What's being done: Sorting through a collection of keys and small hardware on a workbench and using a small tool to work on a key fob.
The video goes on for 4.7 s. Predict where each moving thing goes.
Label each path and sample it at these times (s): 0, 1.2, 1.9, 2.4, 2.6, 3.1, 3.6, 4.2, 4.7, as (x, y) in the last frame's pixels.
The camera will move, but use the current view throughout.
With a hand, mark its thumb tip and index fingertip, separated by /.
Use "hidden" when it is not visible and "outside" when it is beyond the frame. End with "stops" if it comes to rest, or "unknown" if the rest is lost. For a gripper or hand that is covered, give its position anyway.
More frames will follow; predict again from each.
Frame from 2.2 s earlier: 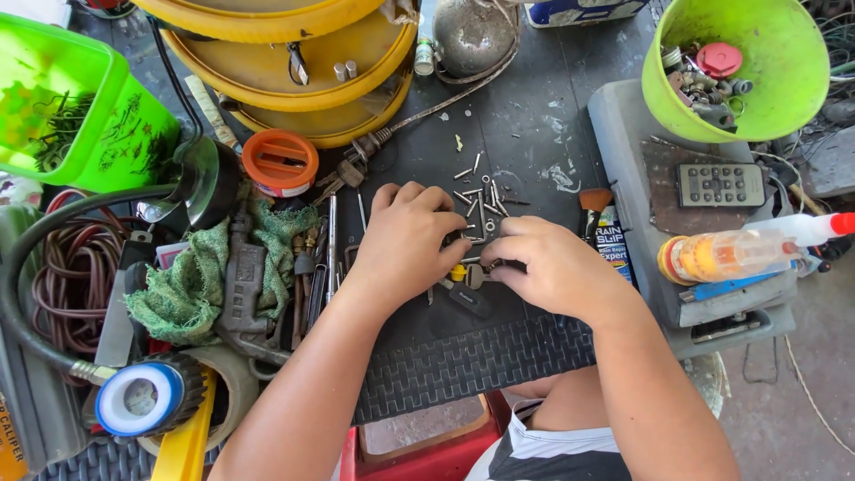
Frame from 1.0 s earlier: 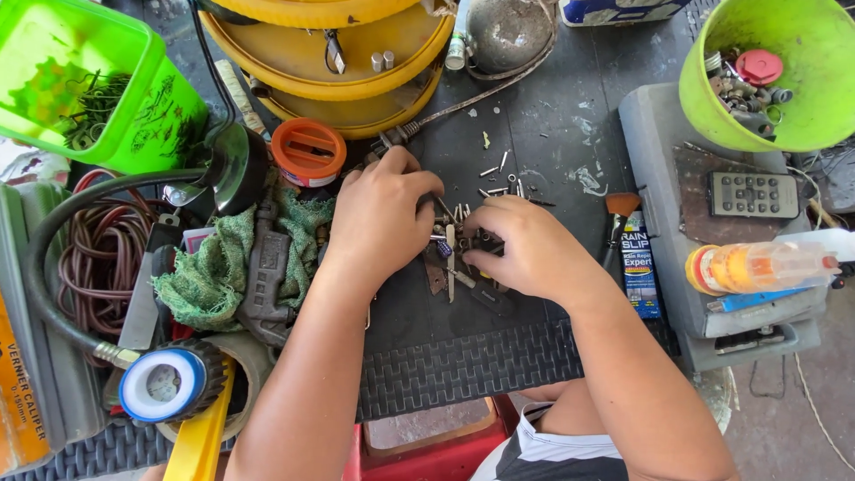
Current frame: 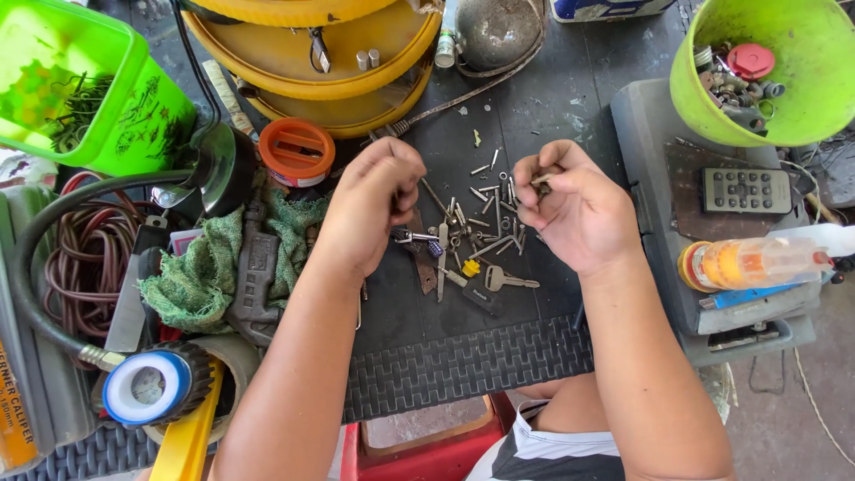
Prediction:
silver snap hook: (415, 237) (415, 237) (415, 237) (438, 237) (437, 239) (428, 234) (427, 233) (429, 196) (431, 154)
handful of screws and bolts: (541, 187) (563, 174) (564, 183) (520, 238) (520, 237) (474, 240) (559, 177) hidden hidden
handful of small metal hardware: hidden (421, 194) (390, 180) hidden hidden hidden hidden hidden (390, 175)
left hand: (411, 176)/(420, 174) (453, 194)/(459, 187) (427, 159)/(439, 166) (436, 233)/(437, 226) (430, 237)/(436, 237) (418, 235)/(425, 228) (417, 234)/(422, 226) (413, 195)/(418, 190) (414, 158)/(419, 146)
right hand: (552, 184)/(545, 164) (575, 156)/(559, 154) (533, 172)/(533, 183) (502, 243)/(483, 232) (497, 236)/(488, 231) (464, 241)/(453, 234) (586, 141)/(563, 159) (491, 194)/(485, 200) (571, 141)/(555, 165)

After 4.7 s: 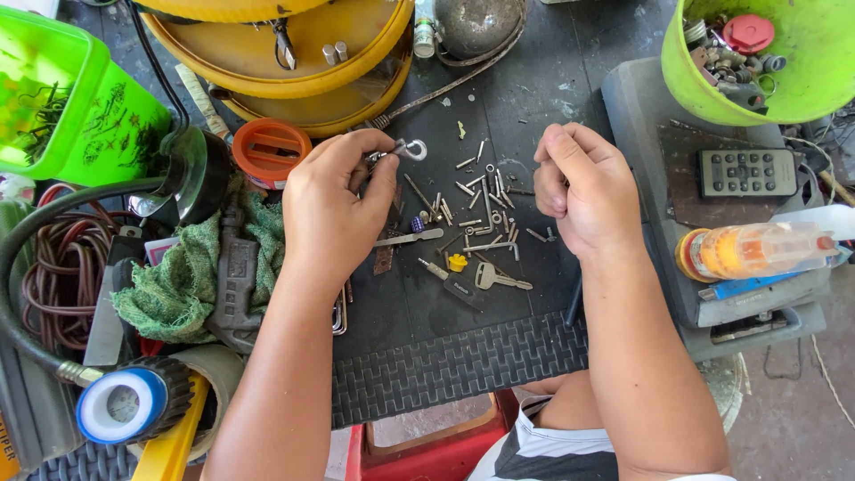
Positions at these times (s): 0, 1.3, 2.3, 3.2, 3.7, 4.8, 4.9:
silver snap hook: (405, 150) (405, 193) stops
long dark screw: (417, 191) (477, 168) (479, 158) hidden hidden hidden hidden
handful of small metal hardware: (363, 174) hidden (379, 184) (380, 184) (388, 183) hidden hidden
left hand: (387, 155)/(392, 142) (360, 150)/(375, 154) (358, 138)/(397, 149) (366, 146)/(392, 160) (344, 146)/(394, 150) (373, 156)/(401, 159) (399, 168)/(413, 166)
right hand: (554, 129)/(538, 155) (510, 189)/(499, 180) (515, 182)/(514, 162) outside (473, 169)/(421, 163) outside (638, 48)/(632, 51)

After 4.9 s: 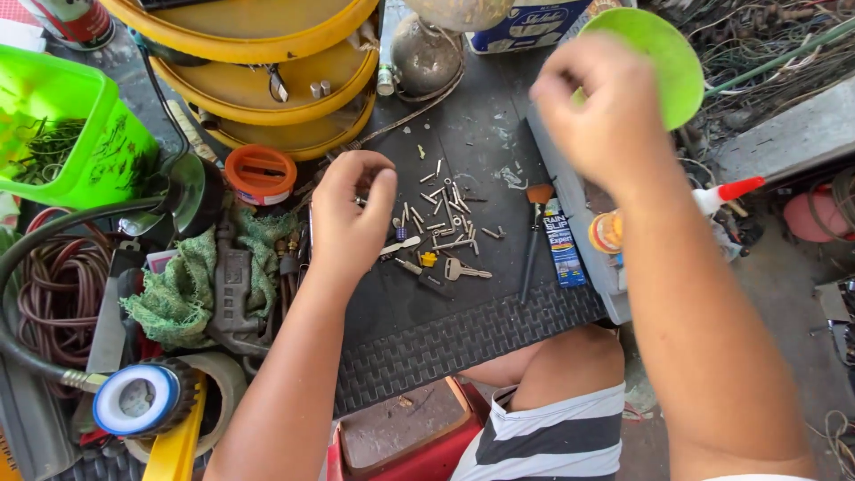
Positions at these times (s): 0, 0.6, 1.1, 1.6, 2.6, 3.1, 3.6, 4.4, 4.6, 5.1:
silver snap hook: (383, 202) (383, 202) (383, 202) (383, 202) (383, 202) (383, 202) (383, 202) (383, 202) (396, 198) (432, 186)
steel hex key: (456, 244) (448, 237) (446, 203) (465, 203) (361, 297) hidden hidden (358, 291) stops
left hand: (386, 175)/(396, 174) (363, 185)/(367, 178) (354, 162)/(355, 159) (327, 145)/(332, 141) (324, 144)/(327, 147) (339, 152)/(337, 155) (338, 152)/(337, 156) (337, 150)/(335, 152) (338, 153)/(337, 154) (337, 220)/(336, 222)
right hand: (550, 83)/(547, 86) (461, 232)/(460, 236) (458, 194)/(447, 198) (476, 198)/(468, 192) (364, 298)/(368, 285) (370, 274)/(367, 273) (359, 293)/(344, 287) (421, 229)/(414, 220) (385, 246)/(366, 211) (450, 196)/(442, 180)

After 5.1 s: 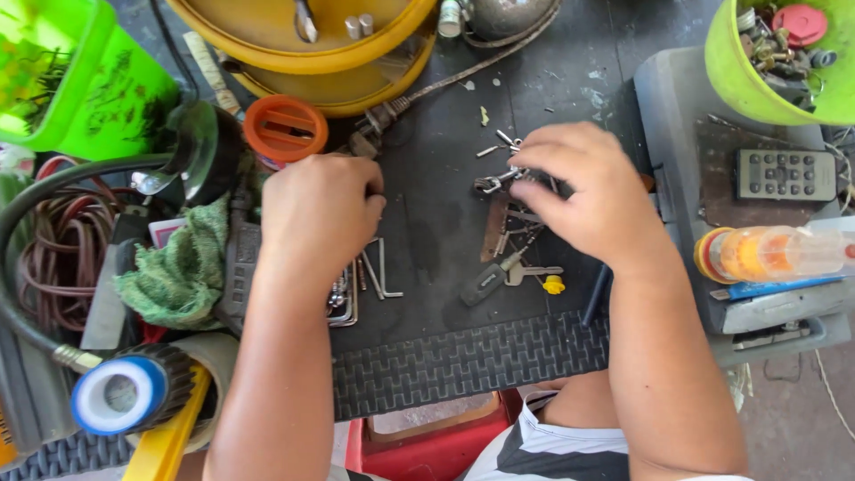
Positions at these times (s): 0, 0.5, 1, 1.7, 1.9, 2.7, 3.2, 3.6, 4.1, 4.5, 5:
black plastic fob housing: (484, 283) (480, 285) (476, 203) (478, 193) (479, 194) (484, 188) (484, 188) (484, 186) (430, 148) (442, 157) (442, 158)
grey-collared metal insert: (512, 259) (514, 261) (523, 200) (535, 191) (537, 191) (535, 187) (535, 188) (534, 189) (579, 165) stops
silver snap hook: (494, 182) (545, 179) stops
left hand: (373, 200)/(372, 201) (382, 181)/(389, 174) (486, 224)/(484, 176) (483, 200)/(495, 166) (486, 202)/(496, 166) (482, 190)/(483, 168) (483, 189)/(487, 173) (481, 185)/(482, 172) (420, 147)/(431, 140) (433, 158)/(445, 152) (435, 159)/(447, 154)
right hand: (516, 185)/(508, 164) (524, 246)/(513, 247) (536, 209)/(520, 188) (542, 199)/(530, 181) (545, 196)/(534, 182) (550, 176)/(531, 180) (549, 173)/(525, 182) (559, 169)/(535, 201) (615, 144)/(591, 204) (590, 167)/(596, 161) (580, 166)/(596, 158)

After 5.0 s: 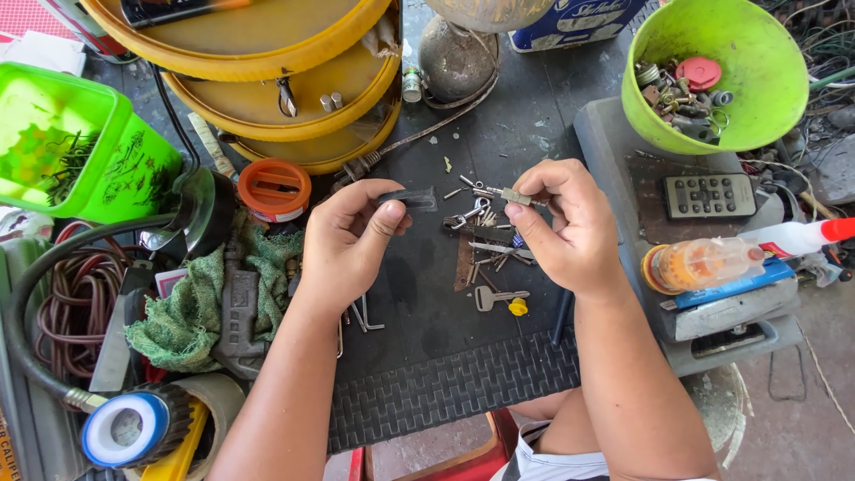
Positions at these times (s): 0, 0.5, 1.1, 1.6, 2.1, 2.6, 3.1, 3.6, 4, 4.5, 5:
black plastic fob housing: (407, 200) (411, 202) (417, 221) (431, 214) (435, 213) (438, 216) (439, 218) (445, 210) (444, 210) (446, 218) (448, 221)
grey-collared metal insert: (513, 196) (517, 203) (511, 211) (498, 215) (493, 215) (484, 216) (483, 216) (489, 204) (488, 205) (489, 211) (488, 215)
left hand: (397, 201)/(407, 196) (399, 204)/(414, 190) (410, 214)/(430, 204) (419, 216)/(426, 198) (425, 218)/(432, 201) (427, 223)/(435, 208) (428, 224)/(436, 209) (434, 222)/(426, 188) (433, 222)/(425, 188) (438, 225)/(435, 205) (436, 228)/(427, 213)
right hand: (517, 198)/(527, 191) (523, 203)/(527, 197) (519, 215)/(523, 204) (503, 219)/(509, 207) (501, 220)/(503, 208) (490, 218)/(491, 207) (486, 216)/(485, 213) (491, 206)/(492, 196) (490, 208)/(492, 196) (477, 219)/(471, 202) (477, 217)/(472, 211)

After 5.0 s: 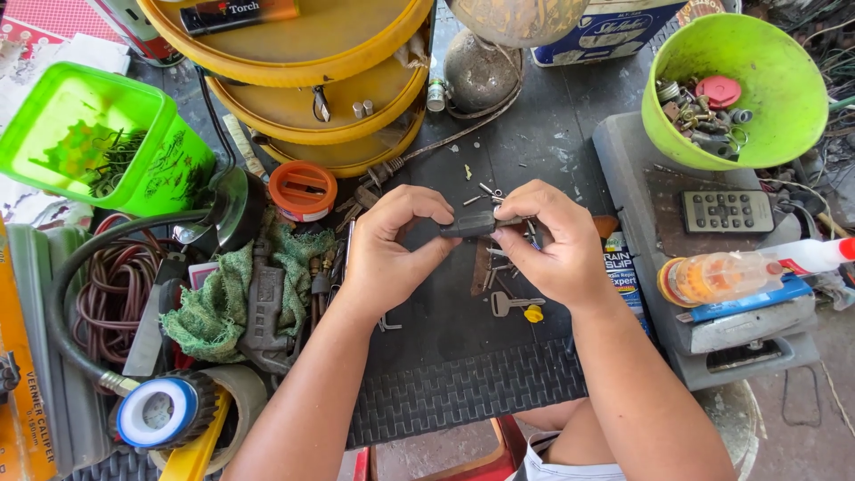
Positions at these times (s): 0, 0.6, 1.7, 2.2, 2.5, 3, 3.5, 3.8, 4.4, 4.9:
black plastic fob housing: (469, 226) (468, 225) (476, 232) (524, 186) (590, 133) (651, 139) (709, 145) stops
grey-collared metal insert: (509, 222) hidden hidden (494, 214) (565, 179) hidden hidden hidden hidden hidden
left hand: (459, 232)/(451, 217) (466, 236)/(458, 208) (470, 240)/(468, 220) (443, 219)/(455, 202) (449, 221)/(460, 206) (457, 231)/(464, 217) (455, 239)/(457, 225) (454, 250)/(456, 233) (449, 242)/(451, 217) (476, 242)/(465, 196)
right hand: (498, 223)/(494, 217) (493, 233)/(484, 228) (487, 222)/(481, 214) (502, 211)/(496, 203) (579, 167)/(572, 158) (706, 148)/(678, 138) (543, 183)/(538, 175) (514, 216)/(499, 202) (497, 223)/(491, 211) (495, 216)/(483, 217)

